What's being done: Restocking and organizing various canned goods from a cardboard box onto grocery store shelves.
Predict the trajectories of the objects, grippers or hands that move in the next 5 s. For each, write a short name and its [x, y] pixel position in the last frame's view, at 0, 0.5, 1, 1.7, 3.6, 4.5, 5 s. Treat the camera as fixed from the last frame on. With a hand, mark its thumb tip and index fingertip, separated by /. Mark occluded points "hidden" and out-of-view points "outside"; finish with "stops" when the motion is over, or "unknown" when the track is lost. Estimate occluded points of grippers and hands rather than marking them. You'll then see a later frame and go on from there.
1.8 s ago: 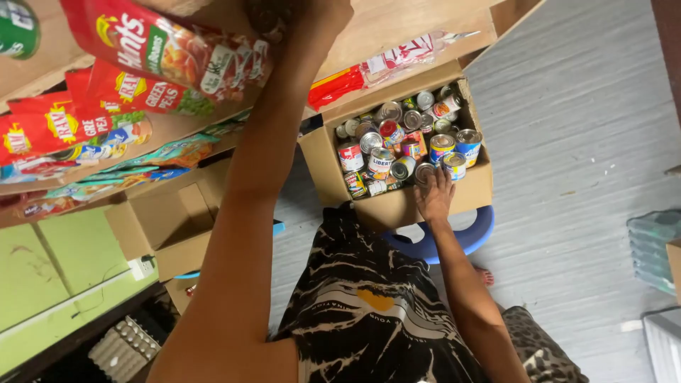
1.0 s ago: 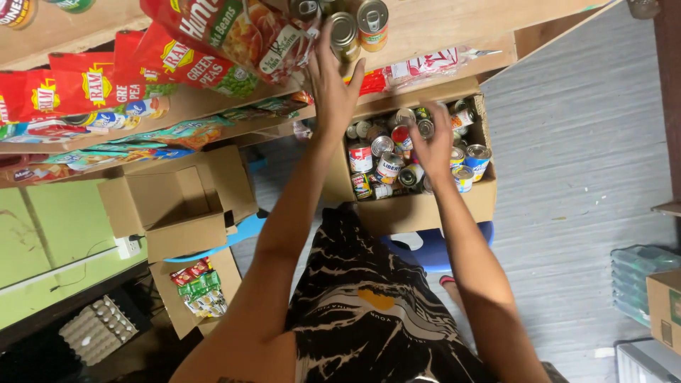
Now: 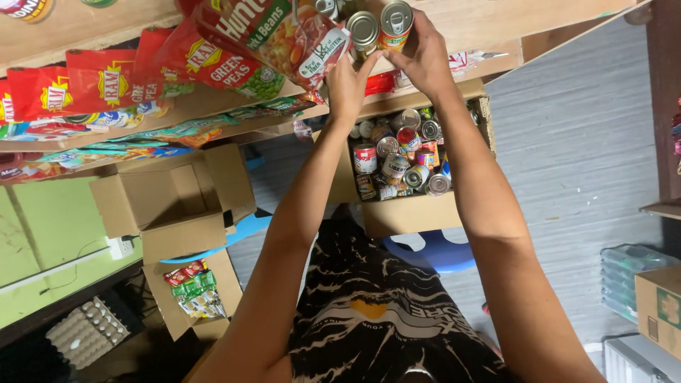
small gold-topped can: [363, 33] [361, 26] [340, 13] [325, 3] hidden hidden [279, 81]
small orange pull-tab can: [395, 27] [381, 11] [381, 11] [381, 11] hidden hidden [289, 81]
left hand: [379, 52]/[355, 44] [384, 49]/[345, 20] [366, 42]/[324, 6] [360, 31]/outside [347, 61]/[322, 49] [356, 114]/[336, 104] [367, 166]/[359, 138]
right hand: [385, 52]/[398, 10] outside outside outside unknown

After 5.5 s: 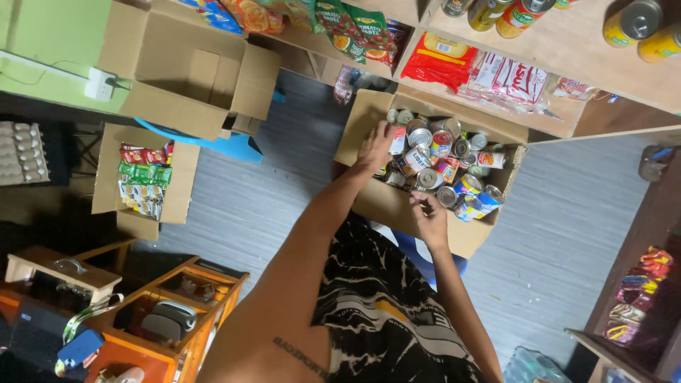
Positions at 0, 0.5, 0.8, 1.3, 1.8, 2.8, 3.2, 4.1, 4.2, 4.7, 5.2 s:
red and white labeled can: [396, 139] [354, 157] [328, 159] [331, 70] outside outside outside hidden hidden hidden hidden
white Liberty can: [415, 160] [415, 160] [415, 160] [415, 160] [415, 160] [415, 160] [415, 160] [415, 160] [415, 160] [426, 176] [399, 156]
left hand: [388, 150]/[395, 127] [360, 181]/[354, 141] [339, 179]/[318, 133] [337, 110]/[332, 71] [337, 76]/[319, 34] [353, 73]/[350, 22] [351, 70]/[350, 24] [359, 79]/[350, 33] [366, 88]/[358, 47] [363, 127]/[362, 93] [382, 137]/[383, 106]
right hand: [411, 200]/[412, 194] [353, 164]/[366, 131] [341, 160]/[340, 137] [328, 92]/[357, 54] [342, 4]/outside [355, 8]/outside [357, 13]/outside [395, 146]/[402, 135] [408, 163]/[416, 155] [414, 188]/[447, 172] [403, 180]/[427, 148]

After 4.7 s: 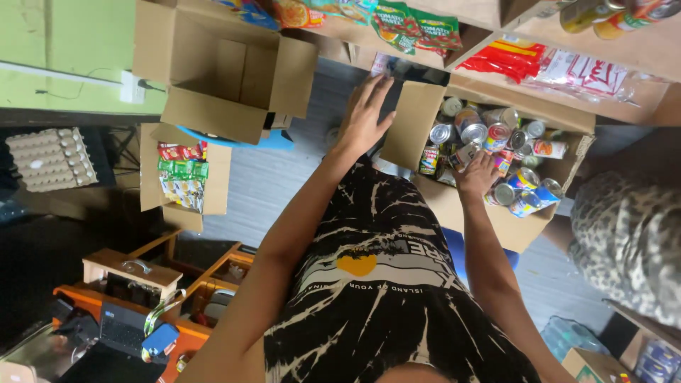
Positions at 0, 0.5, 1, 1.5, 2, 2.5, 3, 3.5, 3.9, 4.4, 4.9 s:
white Liberty can: [467, 155] [443, 136] [415, 111] [422, 108] [401, 89] [392, 100] [395, 103] [391, 77] [413, 54] outside outside
left hand: [392, 112]/[389, 75] [415, 120]/[413, 86] [418, 127]/[414, 88] [427, 126]/[416, 65] [411, 103]/[400, 45] [395, 108]/[398, 55] [400, 116]/[401, 60] [403, 101]/[388, 41] [416, 86]/[402, 19] [397, 30]/outside outside
right hand: [450, 170]/[485, 148] [441, 162]/[464, 125] [404, 145]/[438, 92] [407, 132]/[439, 81] [394, 124]/[433, 69] [389, 133]/[422, 81] [418, 102]/[419, 88] [402, 113]/[431, 63] [401, 80]/[441, 33] [412, 1]/outside outside

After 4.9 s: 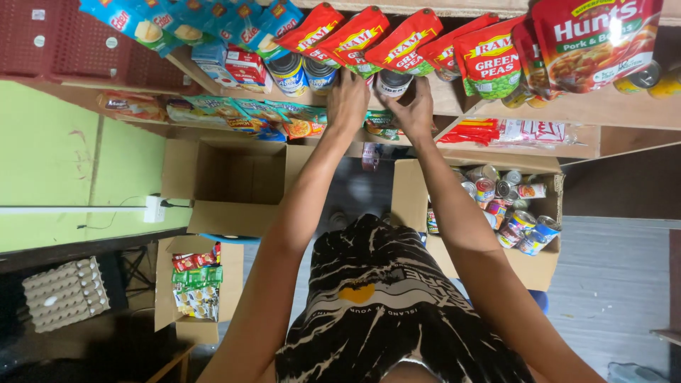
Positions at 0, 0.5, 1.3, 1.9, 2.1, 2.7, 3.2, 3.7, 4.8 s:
red and white labeled can: [360, 77] [362, 79] [366, 81] [356, 91] stops
blue Angel milk can: [467, 190] [467, 190] [467, 190] [467, 190] [467, 190] [471, 197] [465, 200] [476, 202] [396, 179]
left hand: [367, 86]/[360, 74] [373, 86]/[359, 79] [371, 97]/[359, 77] [399, 192]/[402, 165] [410, 202]/[416, 180] [412, 199]/[416, 179] [409, 201]/[410, 182] [409, 200]/[411, 182] [404, 195]/[378, 151]
right hand: [380, 97]/[405, 70] [379, 92]/[403, 70] [379, 93]/[411, 72] [419, 202]/[431, 188] [435, 211]/[451, 204] [455, 191]/[469, 205] [454, 189]/[469, 212] [461, 193]/[476, 201] [406, 181]/[407, 160]

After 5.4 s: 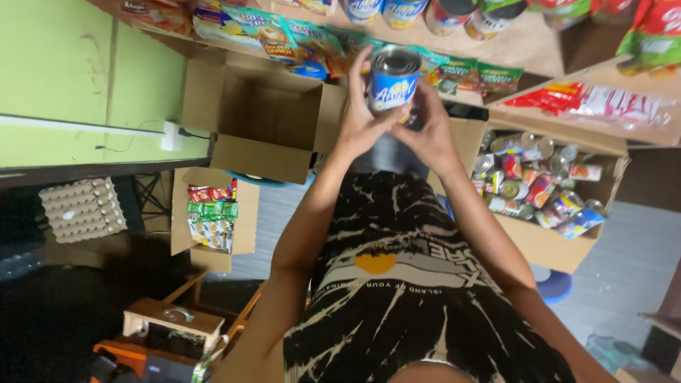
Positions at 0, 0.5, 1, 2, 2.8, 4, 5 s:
blue Angel milk can: [393, 81] [386, 64] hidden hidden [427, 18] outside outside
left hand: [405, 108]/[368, 49] [400, 10]/outside outside outside [377, 11]/outside outside outside
right hand: [386, 128]/[411, 76] [366, 95]/[403, 56] [380, 57]/[414, 26] [413, 54]/[436, 32] [411, 36]/[450, 7] [370, 20]/outside [387, 4]/outside

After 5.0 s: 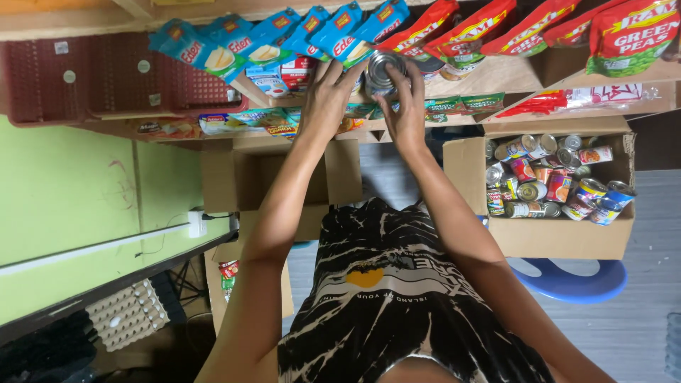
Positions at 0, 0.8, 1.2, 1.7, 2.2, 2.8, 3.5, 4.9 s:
blue Angel milk can: [384, 74] [381, 81] [381, 85] [381, 85] [381, 85] [381, 85] [378, 85] [411, 90]
left hand: [346, 86]/[363, 57] [371, 89]/[363, 55] [350, 55]/[350, 35] [352, 61]/[351, 38] [386, 104]/[367, 64] [384, 102]/[362, 64] [354, 94]/[335, 75] [457, 129]/[468, 95]
right hand: [376, 98]/[389, 66] [382, 49]/[388, 38] [370, 43]/[383, 27] [373, 50]/[387, 33] [374, 56]/[386, 38] [372, 61]/[388, 46] [380, 106]/[387, 76] [485, 163]/[499, 148]

